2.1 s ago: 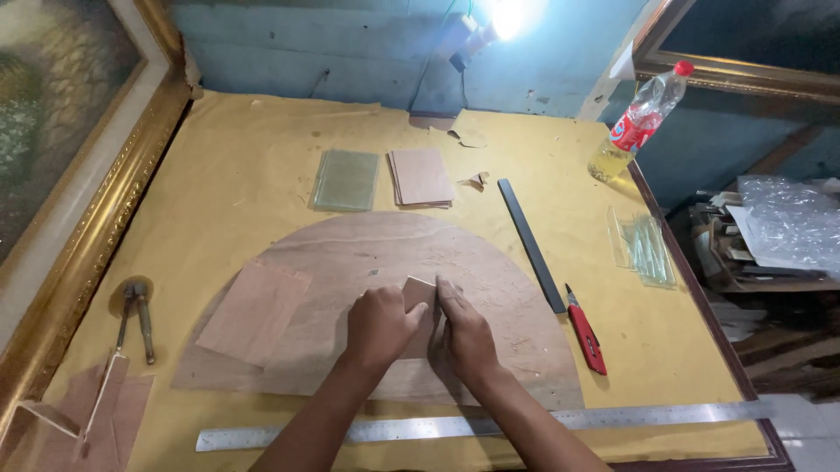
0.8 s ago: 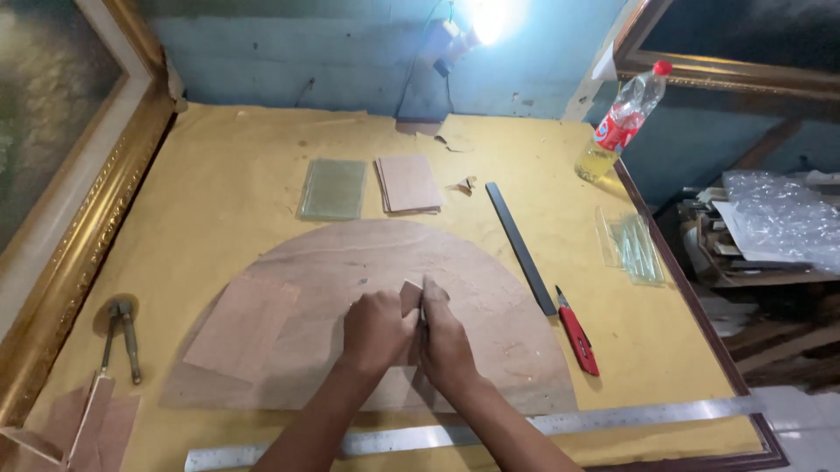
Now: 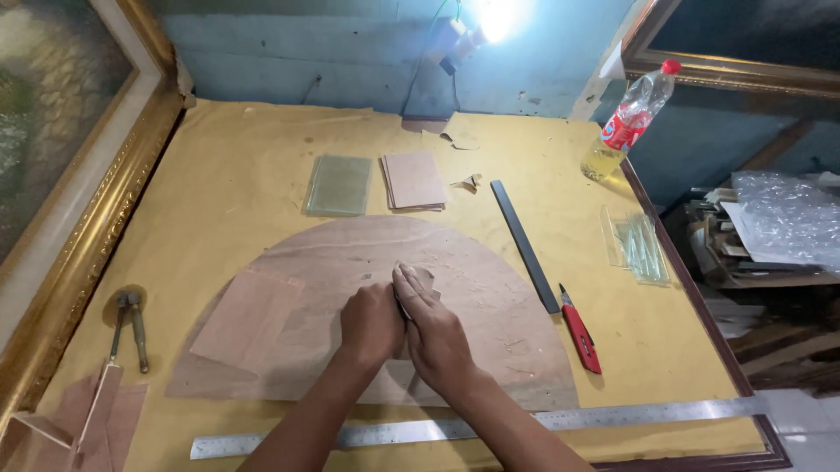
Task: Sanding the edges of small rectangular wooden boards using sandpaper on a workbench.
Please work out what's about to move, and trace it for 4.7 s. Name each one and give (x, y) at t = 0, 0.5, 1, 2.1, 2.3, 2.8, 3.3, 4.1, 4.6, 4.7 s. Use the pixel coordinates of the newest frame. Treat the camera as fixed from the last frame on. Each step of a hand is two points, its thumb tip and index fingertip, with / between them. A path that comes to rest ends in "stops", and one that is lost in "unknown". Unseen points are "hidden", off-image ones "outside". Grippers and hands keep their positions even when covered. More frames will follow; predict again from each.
small rectangular plywood board: (402, 328) (402, 334) (403, 326) (427, 316) (430, 308) (433, 308) (431, 305) (409, 312) (409, 314) (413, 302)
folded piece of sandpaper: (409, 286) (407, 289) (443, 300) (443, 275) (460, 274) (463, 269) (457, 267) (418, 273) (416, 273) (429, 271)
left hand: (394, 296)/(399, 312) (398, 306)/(388, 313) (399, 298)/(375, 298) (423, 299)/(429, 295) (438, 300)/(429, 319) (438, 296)/(417, 325) (443, 283)/(423, 324) (400, 296)/(404, 315) (409, 295)/(415, 309) (405, 294)/(403, 323)
right hand: (410, 309)/(396, 272) (408, 316)/(393, 267) (450, 321)/(440, 294) (447, 310)/(436, 266) (464, 306)/(459, 261) (468, 295)/(468, 253) (468, 296)/(460, 252) (423, 306)/(419, 254) (425, 308)/(413, 257) (436, 299)/(432, 251)

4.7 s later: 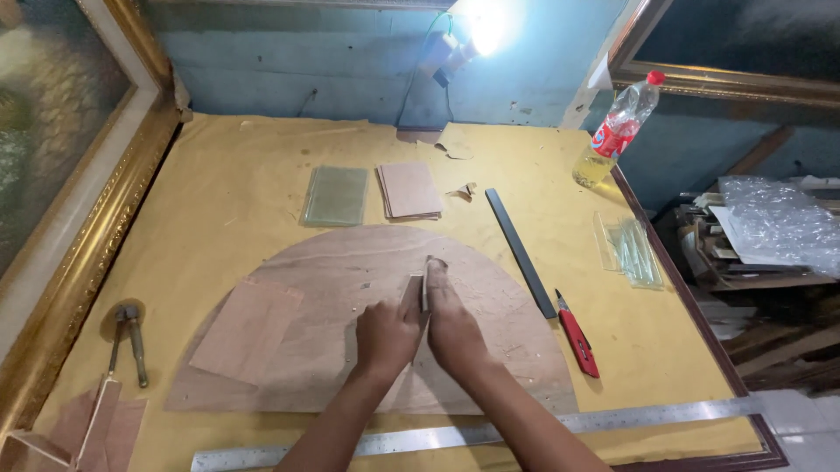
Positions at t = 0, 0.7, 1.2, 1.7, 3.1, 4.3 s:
folded piece of sandpaper: (429, 281) (441, 274) (441, 272) (445, 275) (434, 271) (454, 270)
right hand: (436, 309)/(432, 261) (444, 297)/(443, 259) (441, 294)/(439, 261) (447, 293)/(443, 262) (437, 294)/(435, 257) (460, 300)/(453, 255)

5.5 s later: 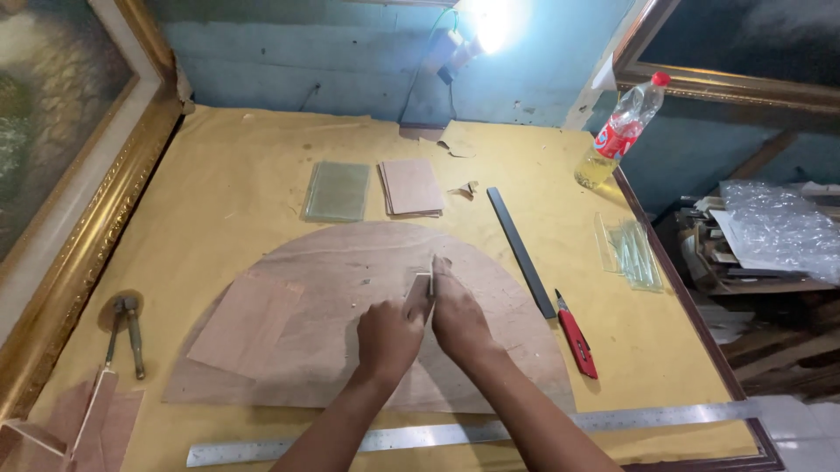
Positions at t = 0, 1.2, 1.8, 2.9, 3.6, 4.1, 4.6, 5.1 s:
small rectangular plywood board: (417, 307) (415, 304) (433, 306) (423, 307) (434, 306) (404, 308) (398, 311) (404, 308)
folded piece of sandpaper: (436, 274) (439, 269) (447, 267) (439, 270) (455, 278) (438, 275) stops
left hand: (415, 304)/(413, 330) (417, 297)/(408, 317) (431, 289)/(431, 300) (424, 300)/(425, 310) (447, 286)/(426, 320) (411, 293)/(389, 299) stops
right hand: (439, 295)/(435, 255) (449, 289)/(426, 255) (463, 292)/(437, 253) (444, 291)/(426, 254) (458, 295)/(461, 260) (433, 295)/(429, 260) (439, 302)/(423, 263) (438, 300)/(423, 268)

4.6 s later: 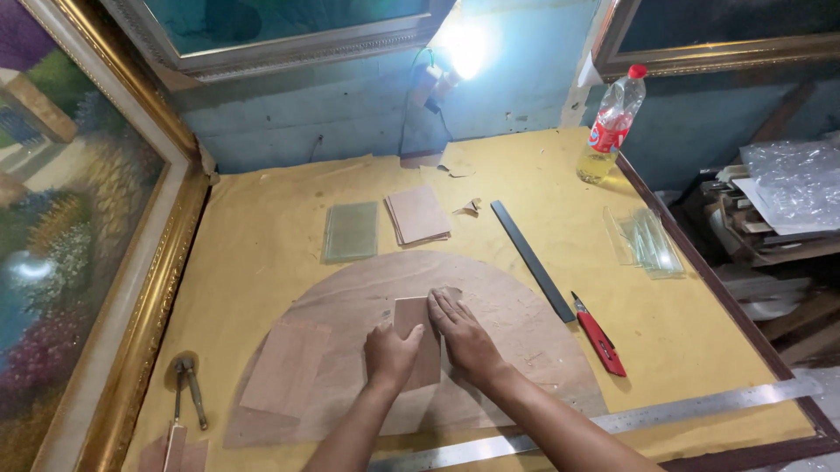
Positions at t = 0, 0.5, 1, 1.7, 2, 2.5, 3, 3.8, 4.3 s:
folded piece of sandpaper: (442, 303) (444, 298) (442, 301) (413, 301) (444, 303) (420, 298) (435, 300) (405, 301) (411, 305)
left hand: (420, 326)/(403, 329) (419, 325)/(407, 331) (416, 327)/(407, 334) (416, 327)/(412, 332) (422, 326)/(408, 336) (406, 320)/(410, 332) (422, 328)/(411, 338) (435, 345)/(424, 335) (419, 338)/(419, 340)
right hand: (449, 329)/(428, 296) (449, 326)/(429, 300) (448, 327)/(431, 291) (418, 330)/(396, 297) (452, 334)/(436, 296) (424, 328)/(409, 288) (442, 325)/(428, 288) (421, 326)/(391, 295) (413, 335)/(400, 300)

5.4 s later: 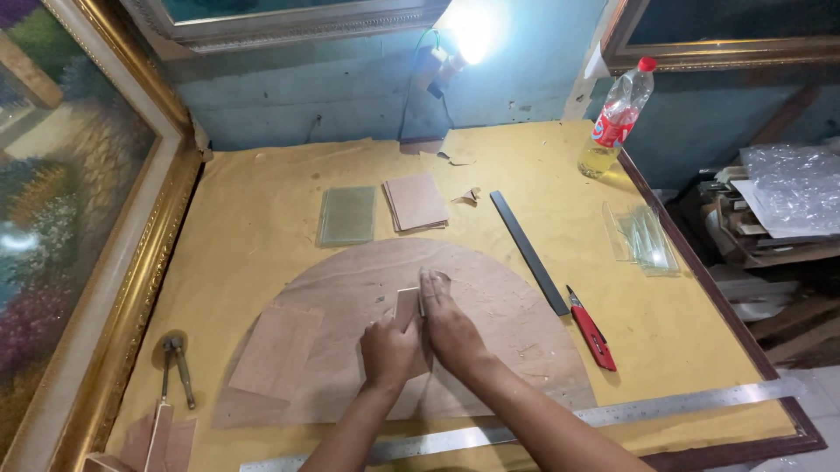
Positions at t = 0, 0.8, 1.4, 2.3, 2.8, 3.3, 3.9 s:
folded piece of sandpaper: (430, 288) (416, 292) (407, 294) (433, 290) (415, 293) stops
right hand: (432, 315)/(424, 276) (412, 320)/(413, 278) (408, 330)/(392, 289) (427, 313)/(416, 275) (421, 314)/(408, 276) (410, 316)/(400, 276) (413, 329)/(398, 291)

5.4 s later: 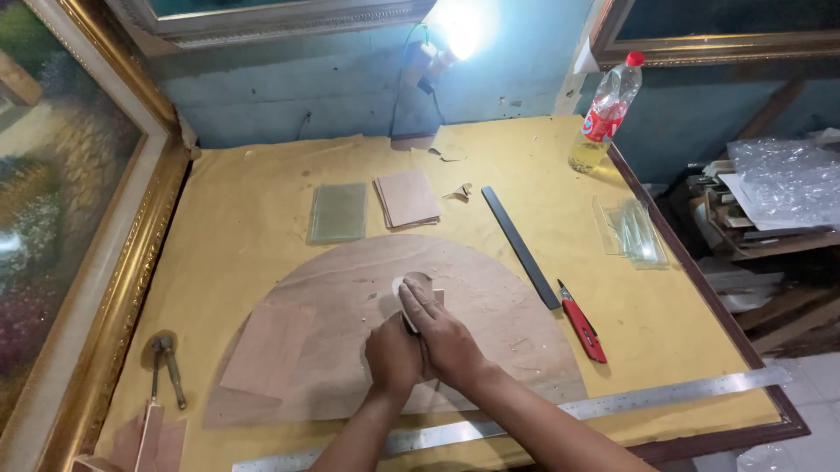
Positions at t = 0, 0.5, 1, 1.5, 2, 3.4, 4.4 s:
small rectangular plywood board: (421, 342) (413, 330) (428, 313) (422, 332) (419, 337) (421, 344) (423, 345)
folded piece of sandpaper: (411, 292) (471, 309) (464, 290) (449, 288) (419, 297) (411, 305) (412, 302)
left hand: (411, 321)/(416, 333) (410, 309)/(397, 303) (417, 310)/(408, 316) (400, 330)/(403, 317) (416, 325)/(410, 327) (414, 323)/(414, 315) (424, 325)/(424, 316)
right hand: (415, 324)/(401, 286) (480, 325)/(466, 293) (472, 309)/(460, 275) (456, 308)/(440, 272) (427, 325)/(417, 285) (418, 326)/(403, 293) (425, 324)/(405, 292)

